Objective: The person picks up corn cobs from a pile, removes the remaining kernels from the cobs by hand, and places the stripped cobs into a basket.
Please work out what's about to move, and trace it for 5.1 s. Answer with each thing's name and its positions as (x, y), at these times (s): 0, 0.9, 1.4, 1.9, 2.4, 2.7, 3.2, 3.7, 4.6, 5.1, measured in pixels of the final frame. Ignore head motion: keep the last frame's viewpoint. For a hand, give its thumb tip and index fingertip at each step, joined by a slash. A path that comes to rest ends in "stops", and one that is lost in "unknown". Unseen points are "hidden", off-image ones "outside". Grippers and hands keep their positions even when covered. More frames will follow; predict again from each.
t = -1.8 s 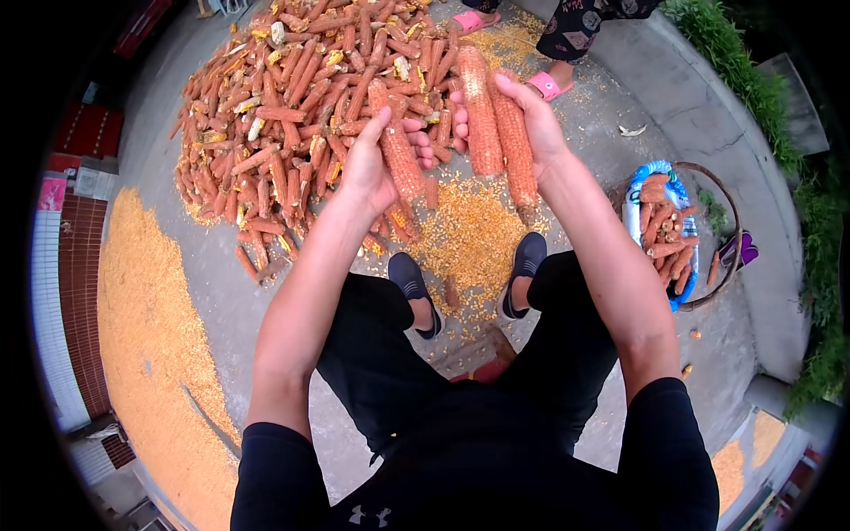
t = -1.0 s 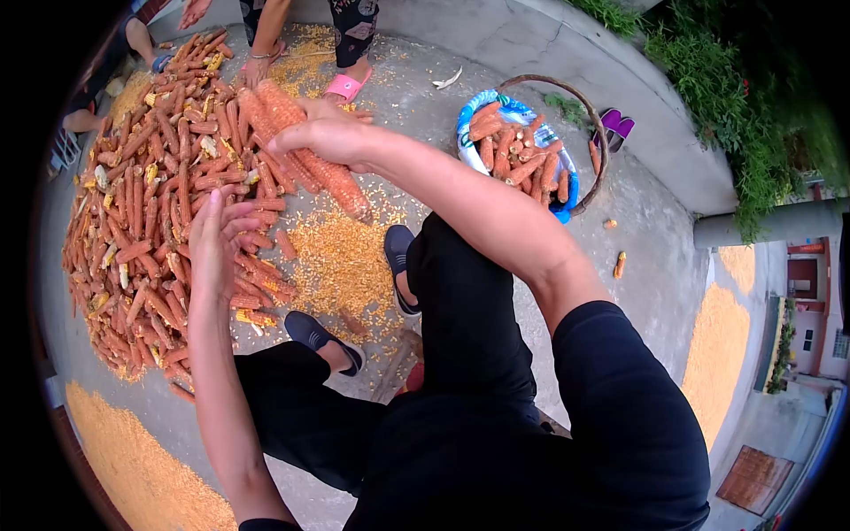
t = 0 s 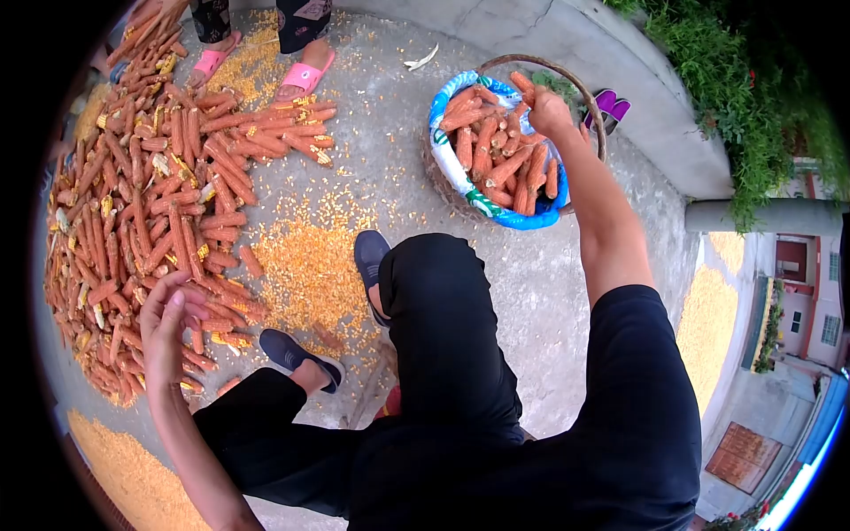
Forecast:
bare red corn cob: hidden hidden hidden (189, 364) (207, 336) (185, 300) (246, 263) (543, 133) hidden hidden
left hand: (180, 291)/(187, 274) (170, 300)/(174, 283) (161, 319)/(161, 327) (185, 351)/(172, 337) (197, 317)/(193, 309) (158, 298)/(159, 284) (211, 305)/(212, 295) (213, 316)/(217, 324) (212, 327)/(213, 339) (217, 307)/(219, 313)
right hand: (531, 108)/(536, 97) (510, 134)/(506, 123) (283, 279)/(254, 260) (266, 307)/(244, 298) (261, 309)/(237, 293) (236, 312)/(224, 268) (282, 263)/(269, 229) (554, 136)/(562, 129) (358, 179)/(350, 170) (322, 234)/(312, 225)

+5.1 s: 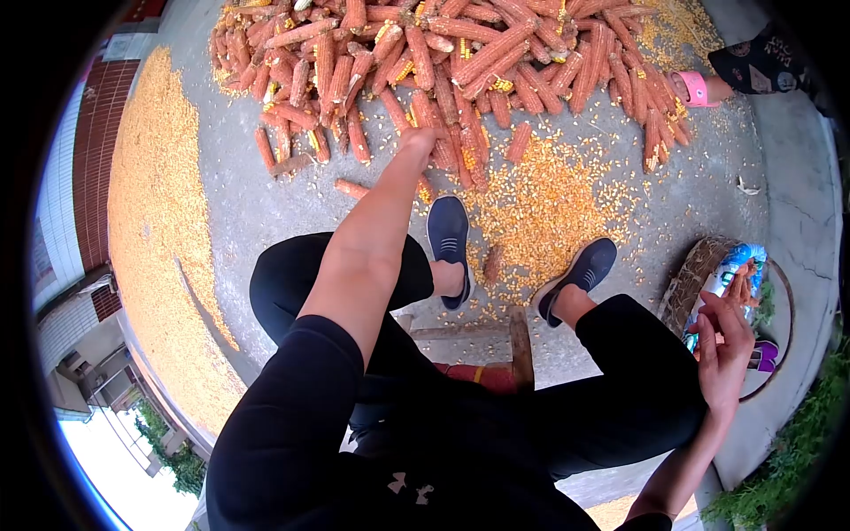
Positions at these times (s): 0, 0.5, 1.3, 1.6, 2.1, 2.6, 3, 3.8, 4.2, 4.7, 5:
slender red corn cob: (436, 130) (482, 134) (643, 229) (673, 284) (772, 344) (744, 389) hidden hidden hidden hidden hidden
corn cob with yellow-kerneled end: (422, 122) (462, 139) (588, 242) (623, 267) (586, 245) (602, 297) (625, 326) (631, 276) (646, 304) (639, 297) (637, 305)
left hand: (445, 132)/(436, 136) (482, 145)/(495, 144) (608, 292)/(630, 189) (620, 305)/(653, 206) (621, 228)/(629, 234) (644, 298)/(652, 283) (643, 350)/(668, 306) (618, 317)/(640, 261) (638, 387)/(656, 357) (623, 376)/(643, 348) (620, 394)/(647, 368)
right hand: (706, 317)/(706, 299) (696, 318)/(698, 293) (665, 241)/(663, 230) (689, 254)/(686, 234) (778, 360)/(781, 351) (741, 378)/(744, 373) (757, 371)/(756, 359) (684, 251)/(678, 248) (726, 250)/(690, 261) (683, 283)/(673, 295) (716, 271)/(684, 280)

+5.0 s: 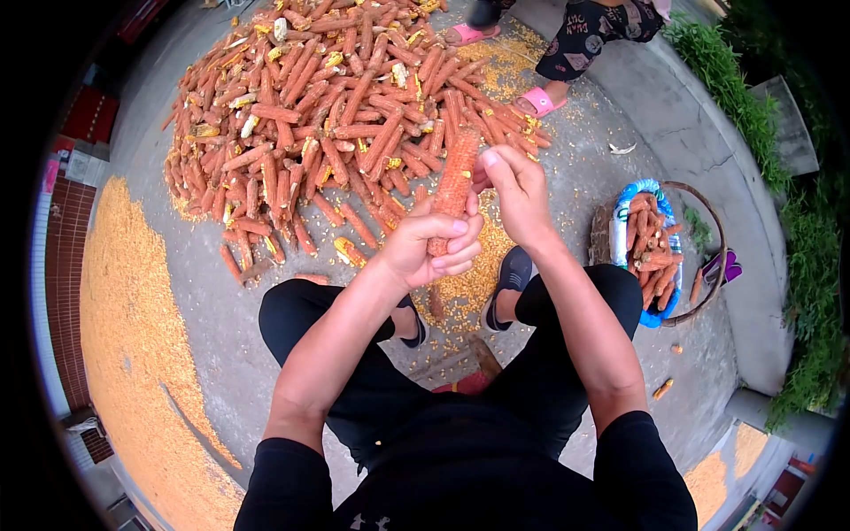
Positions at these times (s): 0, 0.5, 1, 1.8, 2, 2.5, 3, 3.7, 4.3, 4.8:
corn cob with yellow-kerneled end: (453, 191) (457, 179) (461, 171) (497, 182) (622, 196) (693, 297) hidden hidden hidden hidden
thick corn cob with kernel patch: hidden hidden hidden hidden hidden hidden hidden hidden (392, 214) (454, 159)
left hand: (462, 225)/(472, 209) (468, 210)/(477, 194) (457, 196)/(446, 168) (449, 182)/(452, 178) (430, 185)/(430, 176) (376, 209)/(378, 210) (310, 230)/(306, 235) (348, 238)/(334, 242) (403, 216)/(395, 217) (426, 139)/(452, 122)
right hand: (485, 155)/(484, 176) (475, 169)/(472, 162) (504, 156)/(495, 132) (521, 181)/(525, 171) (642, 209)/(645, 203) (694, 298)/(698, 302) (662, 232)/(666, 217) (542, 216)/(534, 206) (549, 225)/(542, 211) (464, 182)/(465, 171)

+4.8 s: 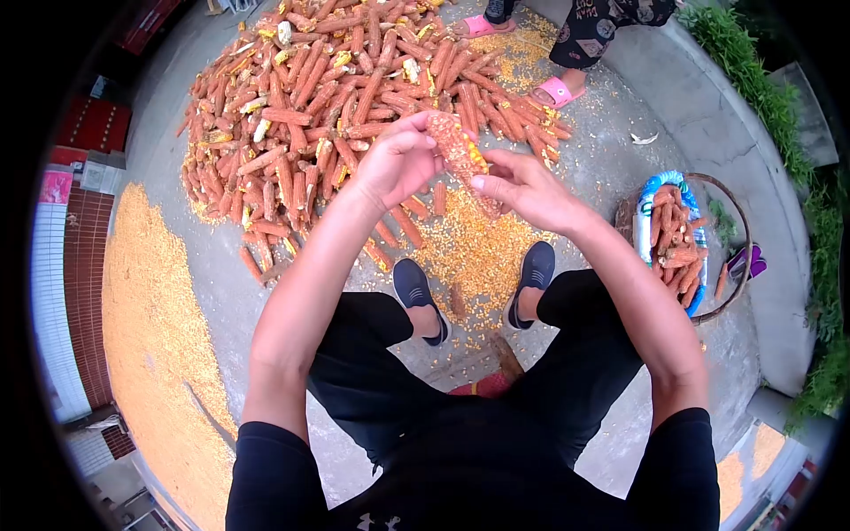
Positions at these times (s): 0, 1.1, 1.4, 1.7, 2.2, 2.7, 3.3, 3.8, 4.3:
thick corn cob with kernel patch: (464, 159) (480, 135) (494, 134) (483, 138) (483, 144) (488, 148) (485, 141) (469, 125) (467, 119)
left hand: (432, 139)/(459, 119) (475, 185)/(472, 153) (494, 180)/(483, 147) (500, 194)/(502, 175) (496, 197)/(487, 188) (500, 198)/(497, 185) (497, 195)/(490, 196) (493, 173)/(485, 171) (475, 152)/(463, 127)
right hand: (474, 184)/(476, 171) (458, 159)/(478, 154) (471, 129)/(494, 122) (472, 131)/(490, 130) (497, 122)/(492, 148) (509, 105)/(500, 124) (474, 130)/(493, 144) (488, 118)/(496, 140) (457, 139)/(489, 142)

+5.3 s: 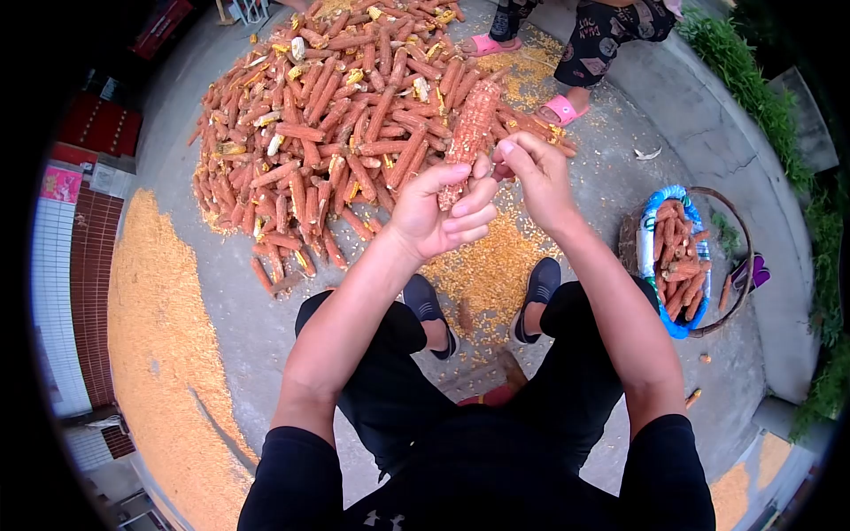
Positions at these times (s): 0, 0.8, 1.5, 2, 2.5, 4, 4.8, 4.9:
thick corn cob with kernel patch: (467, 141) (513, 166) (510, 157) (680, 252) (672, 283) hidden hidden hidden
left hand: (464, 163)/(476, 177) (518, 206)/(496, 221) (511, 212)/(499, 204) (452, 216)/(449, 214) (435, 216)/(431, 216) (377, 219)/(368, 217) (428, 237)/(404, 238) (427, 243)/(409, 243)
right hand: (501, 144)/(497, 160) (499, 166)/(493, 166) (504, 189)/(509, 189) (673, 264)/(675, 269) (660, 281)/(664, 286) (592, 246)/(592, 230) (555, 252)/(549, 232) (557, 247)/(550, 227)

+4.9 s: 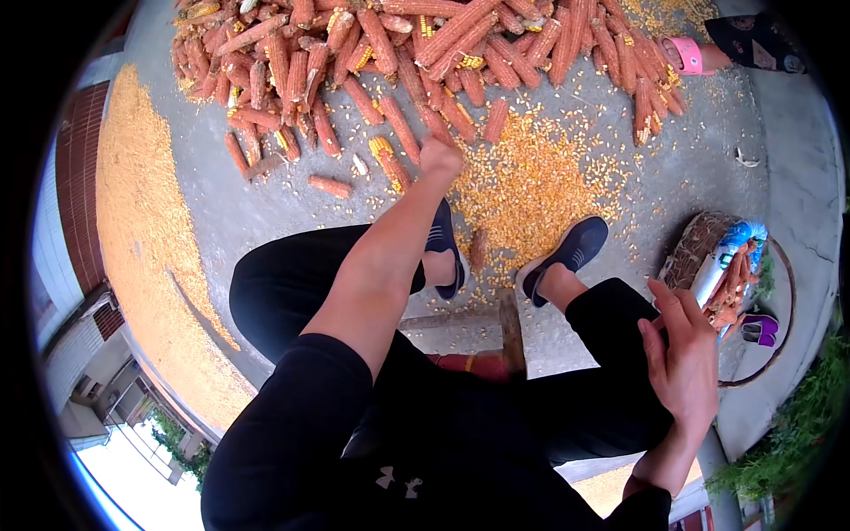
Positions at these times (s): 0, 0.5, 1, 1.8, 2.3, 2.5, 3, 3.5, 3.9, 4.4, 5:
long corn cob with kernels at tip: (437, 133) (512, 183) (592, 393) (605, 456) (547, 449) (582, 419) (712, 353) (718, 366) (739, 383) (730, 381) hidden
left hand: (456, 149)/(430, 140) (532, 205)/(532, 218) (570, 376)/(576, 396) (475, 505)/(495, 486) (425, 460)/(445, 443) (443, 355)/(469, 370) (454, 241)/(475, 233) (487, 303)/(490, 233) (386, 260)/(398, 207) (398, 284)/(411, 230) (403, 307)/(413, 265)
right hand: (651, 322)/(658, 285) (619, 359)/(644, 312) (670, 353)/(677, 311) (723, 397)/(724, 337) (663, 422)/(660, 370) (658, 412)/(678, 372) (742, 377)/(760, 349) (717, 381)/(718, 373) (737, 403)/(739, 395) (735, 380)/(737, 383) (697, 369)/(707, 358)

